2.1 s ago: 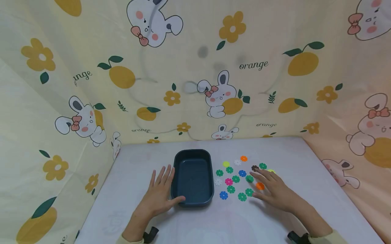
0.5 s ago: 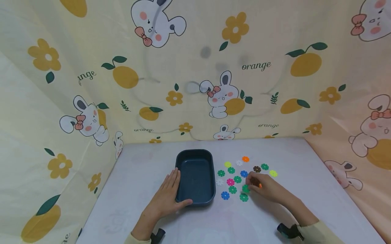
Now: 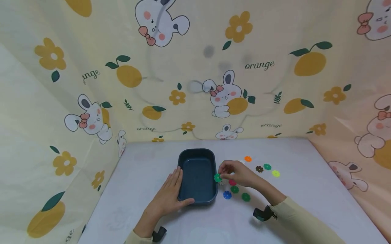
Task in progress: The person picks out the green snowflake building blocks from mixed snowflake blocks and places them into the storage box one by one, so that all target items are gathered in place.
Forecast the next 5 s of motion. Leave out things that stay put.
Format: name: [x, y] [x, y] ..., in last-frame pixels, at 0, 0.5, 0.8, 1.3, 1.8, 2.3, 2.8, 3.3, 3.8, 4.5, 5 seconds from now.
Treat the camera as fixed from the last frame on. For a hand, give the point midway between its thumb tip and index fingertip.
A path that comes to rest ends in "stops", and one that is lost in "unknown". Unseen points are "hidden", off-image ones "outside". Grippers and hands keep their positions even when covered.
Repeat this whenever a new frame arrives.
green snowflake block: [218, 178] [194, 181] [189, 183] stops
green snowflake block: [246, 197] [246, 197] [246, 197] [246, 197] [246, 197] [246, 197] [245, 197] [242, 198] [241, 198] [226, 182] [200, 174]
right hand: [223, 176] [198, 177] [193, 180] [194, 178] [221, 172] [246, 191] [250, 198] [247, 197] [246, 198] [231, 181] [206, 172]

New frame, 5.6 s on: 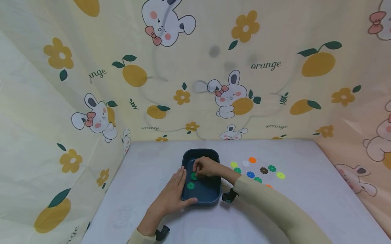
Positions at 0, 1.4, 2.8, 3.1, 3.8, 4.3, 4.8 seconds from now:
green snowflake block: [239, 191] [239, 191] [221, 174] [210, 168] [196, 169] [193, 170] [191, 172]
right hand: [199, 173] [240, 183] [227, 172] [215, 166] [201, 165] [199, 167] [198, 167]

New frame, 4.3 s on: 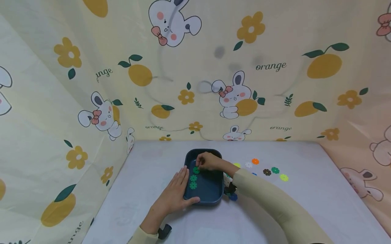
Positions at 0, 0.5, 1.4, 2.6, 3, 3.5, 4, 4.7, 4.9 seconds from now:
green snowflake block: [230, 174] [230, 174] [230, 174] [230, 172] [223, 161] [204, 160] [197, 162] stops
right hand: [202, 167] [200, 167] [232, 162] [235, 169] [228, 159] [209, 158] [204, 160] stops

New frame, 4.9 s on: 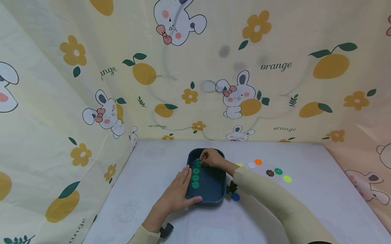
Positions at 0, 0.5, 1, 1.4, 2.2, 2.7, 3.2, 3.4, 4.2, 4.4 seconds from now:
green snowflake block: [243, 172] [243, 172] [243, 172] [243, 172] [242, 173] [232, 165] [213, 172] [207, 177] [204, 184] [204, 185]
right hand: [205, 161] [206, 159] [229, 155] [244, 163] [247, 172] [238, 163] [219, 169] [212, 173] [207, 180] [207, 181]

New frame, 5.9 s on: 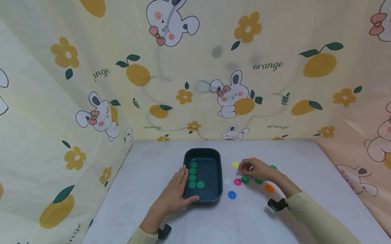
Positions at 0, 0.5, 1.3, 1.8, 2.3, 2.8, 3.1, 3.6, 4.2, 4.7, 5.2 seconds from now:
green snowflake block: [245, 180] [245, 180] [226, 165] [207, 169] [200, 173] [200, 176] stops
right hand: [243, 173] [247, 179] [230, 163] [211, 166] [203, 170] [203, 173] [203, 173] [210, 165] [244, 164] [260, 178] [261, 179]

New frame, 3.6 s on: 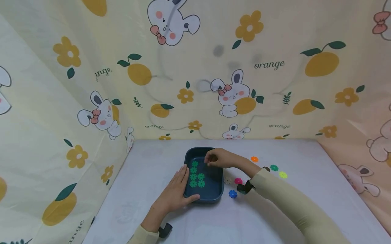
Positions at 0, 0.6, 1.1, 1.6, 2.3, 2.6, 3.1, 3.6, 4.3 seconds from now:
green snowflake block: [260, 180] [260, 180] [260, 180] [259, 178] [232, 165] [220, 164] [206, 166] [201, 167] [200, 170]
right hand: [211, 164] [245, 164] [261, 178] [262, 178] [237, 164] [224, 162] [210, 162] [205, 164] [204, 165]

